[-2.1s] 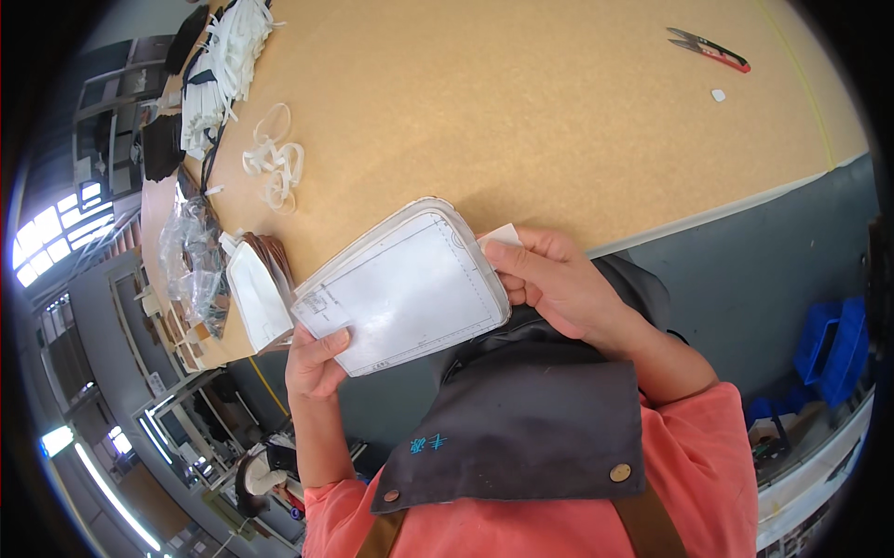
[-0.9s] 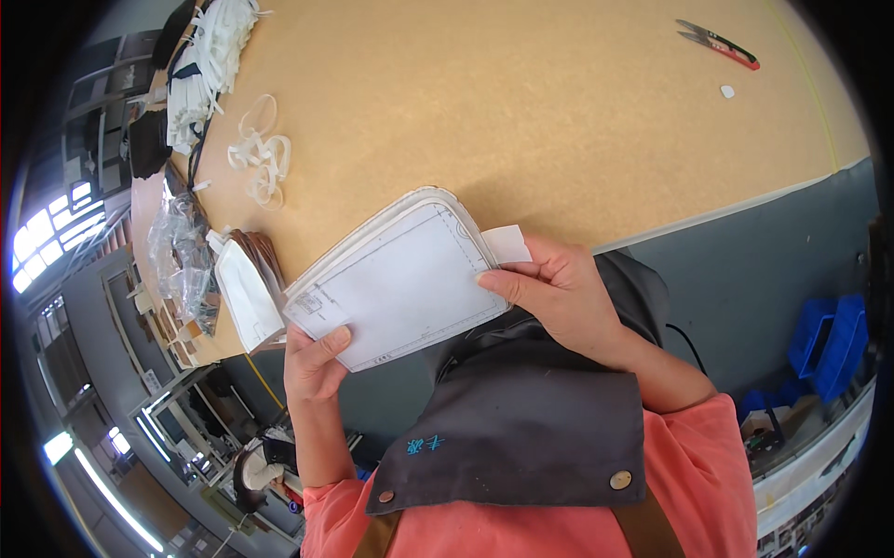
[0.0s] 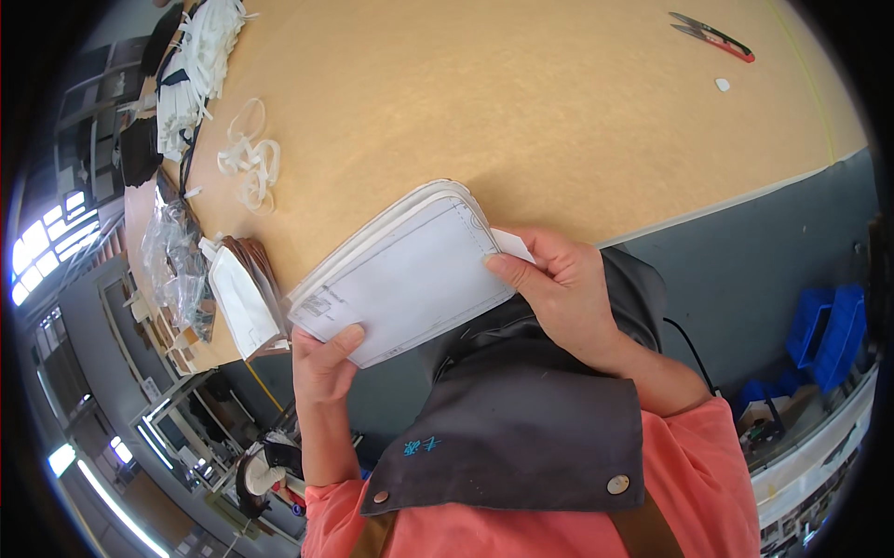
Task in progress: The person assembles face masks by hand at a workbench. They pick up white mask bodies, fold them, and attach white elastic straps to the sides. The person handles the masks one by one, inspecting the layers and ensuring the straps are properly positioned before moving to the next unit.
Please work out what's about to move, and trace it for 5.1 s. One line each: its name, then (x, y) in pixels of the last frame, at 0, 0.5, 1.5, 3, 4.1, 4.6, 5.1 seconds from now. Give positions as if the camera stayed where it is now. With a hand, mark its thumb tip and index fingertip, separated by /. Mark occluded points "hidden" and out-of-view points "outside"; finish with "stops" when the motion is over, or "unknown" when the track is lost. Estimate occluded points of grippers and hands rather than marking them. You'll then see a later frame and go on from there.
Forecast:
white layered fabric pouch with brown trim and tab: (402, 276) (411, 272) (418, 243) (431, 274) (395, 308) (402, 266) (432, 230)
left hand: (359, 332)/(340, 277) (370, 327)/(353, 270) (369, 308)/(349, 253) (393, 319)/(381, 264) (352, 338)/(377, 266) (336, 274)/(343, 200) (331, 264)/(350, 220)
right hand: (493, 257)/(482, 234) (488, 251)/(484, 203) (494, 241)/(487, 198) (509, 233)/(502, 181) (426, 315)/(404, 273) (429, 270)/(406, 194) (470, 227)/(469, 132)

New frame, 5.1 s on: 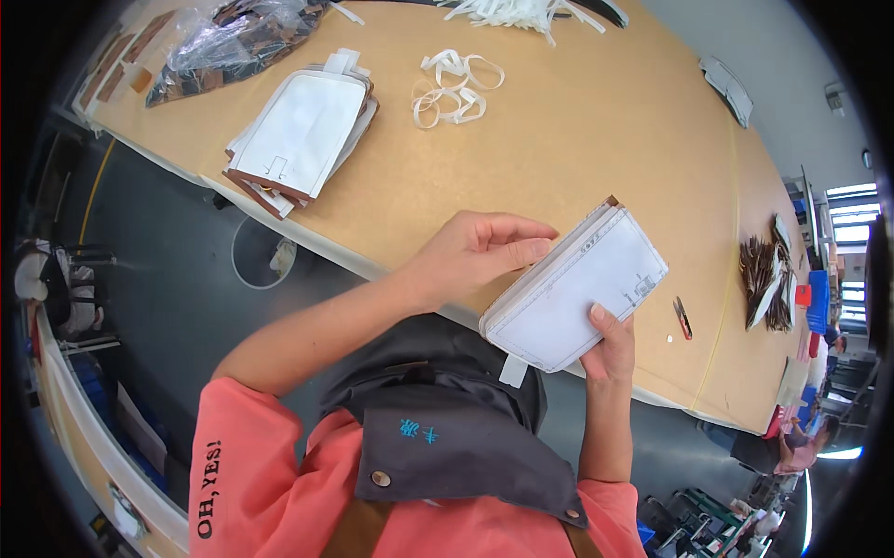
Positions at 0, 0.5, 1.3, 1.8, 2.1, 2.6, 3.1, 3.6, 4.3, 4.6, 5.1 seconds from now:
white layered fabric pouch with brown trim and tab: (576, 290) (559, 298) (552, 290) (552, 286) (551, 283) (547, 279) (550, 276) (515, 273) (501, 273) (503, 268) (518, 291)
left hand: (542, 247)/(554, 239) (527, 271)/(531, 262) (501, 284)/(504, 275) (492, 282)/(495, 273) (495, 285)/(497, 271) (493, 282)/(498, 267) (515, 276)/(503, 218) (502, 273)/(502, 257) (478, 275)/(479, 253) (478, 269)/(480, 250) (498, 297)/(500, 278)
right hand: (592, 307)/(594, 264) (574, 313)/(574, 274) (563, 310)/(564, 273) (558, 305)/(558, 269) (556, 301)/(554, 269) (552, 299)/(552, 270) (556, 294)/(552, 266) (543, 298)/(533, 263) (542, 308)/(544, 299) (535, 313)/(546, 293) (547, 309)/(552, 269)

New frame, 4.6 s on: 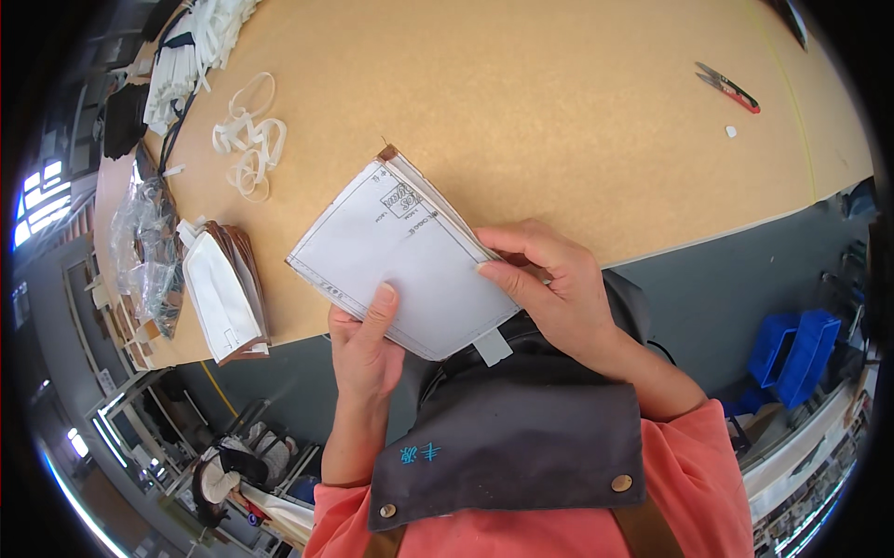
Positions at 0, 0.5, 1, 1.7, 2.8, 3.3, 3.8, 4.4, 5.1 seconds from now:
white layered fabric pouch with brown trim and tab: (405, 259) (430, 277) (460, 296) (461, 302) (479, 291) (471, 319) (462, 283) (452, 240) (473, 246)
left hand: (383, 287)/(383, 252) (416, 300)/(418, 266) (431, 290)/(431, 239) (427, 290)/(420, 248) (442, 278)/(383, 232) (446, 328)/(392, 281) (450, 343)/(393, 292) (423, 296)/(348, 225) (423, 251)/(378, 197)
right hand: (486, 268)/(478, 235) (464, 283)/(454, 210) (486, 266)/(465, 236) (491, 273)/(475, 219) (506, 250)/(517, 177) (516, 320)/(522, 246) (523, 326)/(541, 248) (516, 268)/(521, 157) (505, 219)/(494, 160)

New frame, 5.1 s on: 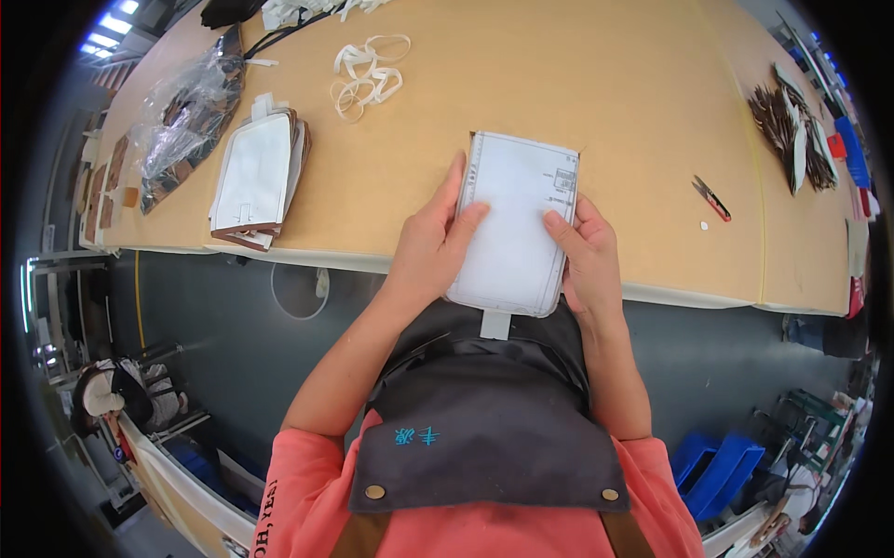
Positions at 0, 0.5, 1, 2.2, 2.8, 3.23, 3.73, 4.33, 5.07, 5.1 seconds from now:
white layered fabric pouch with brown trim and tab: (514, 225) (542, 197) (578, 182) (527, 251) (506, 259) (497, 244) (521, 241) (517, 246) (474, 262) (474, 265)
left hand: (479, 210)/(463, 161) (499, 186)/(484, 142) (529, 185)/(517, 152) (500, 217)/(501, 175) (483, 216)/(491, 180) (481, 215)/(484, 181) (483, 213)/(476, 167) (473, 218)/(467, 187) (447, 215)/(447, 197) (445, 218)/(445, 202)
right hand: (549, 210)/(550, 177) (576, 203)/(582, 174) (620, 198)/(630, 166) (552, 255)/(546, 227) (533, 267)/(530, 244) unknown

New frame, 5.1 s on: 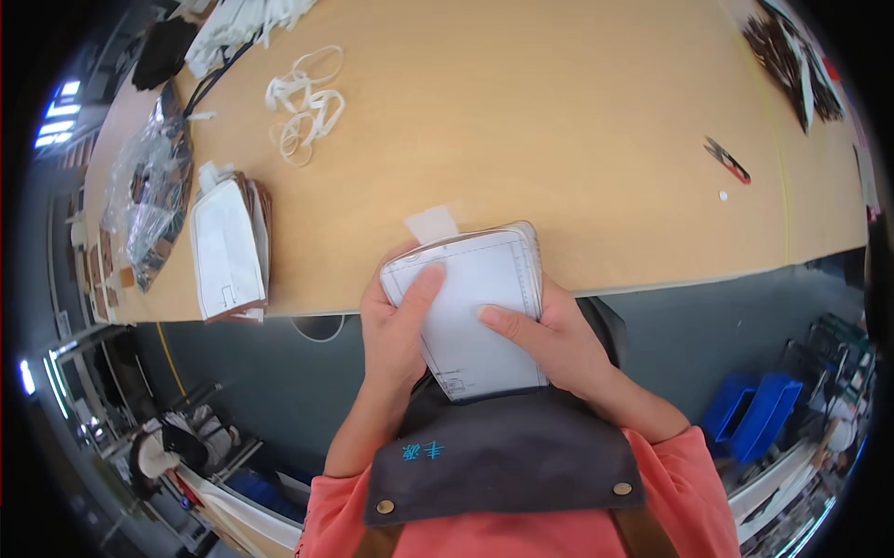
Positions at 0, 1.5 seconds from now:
white layered fabric pouch with brown trim and tab: (471, 310) (484, 333)
left hand: (427, 267)/(425, 240) (450, 299)/(448, 270)
right hand: (491, 308)/(481, 261) (520, 288)/(516, 242)

